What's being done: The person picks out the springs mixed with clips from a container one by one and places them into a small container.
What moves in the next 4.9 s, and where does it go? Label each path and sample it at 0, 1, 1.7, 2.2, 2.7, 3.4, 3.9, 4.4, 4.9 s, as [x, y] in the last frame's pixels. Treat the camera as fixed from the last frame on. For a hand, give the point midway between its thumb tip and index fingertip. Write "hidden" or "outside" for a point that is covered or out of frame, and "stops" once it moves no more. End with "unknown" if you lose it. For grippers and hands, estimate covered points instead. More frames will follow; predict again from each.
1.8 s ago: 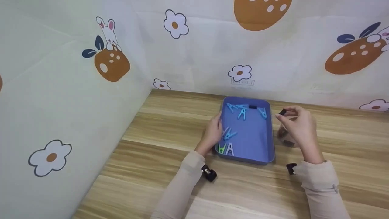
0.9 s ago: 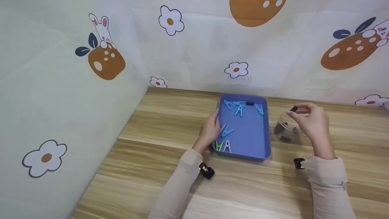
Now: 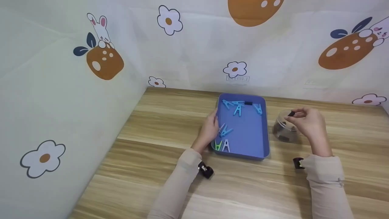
right hand: [287, 116] [289, 119] [286, 113] [280, 108] [272, 105] [261, 103] [255, 102] [250, 103] [249, 103]

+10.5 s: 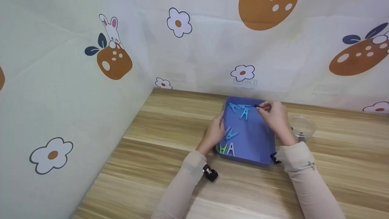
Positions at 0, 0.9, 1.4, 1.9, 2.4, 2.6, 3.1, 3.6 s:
black binder clip: [257, 106] [265, 112] [274, 111] [286, 111] [291, 114] [294, 115] [297, 119] [295, 123]
right hand: [257, 110] [265, 116] [275, 116] [287, 116] [292, 118] [294, 119] [297, 122] [295, 126]

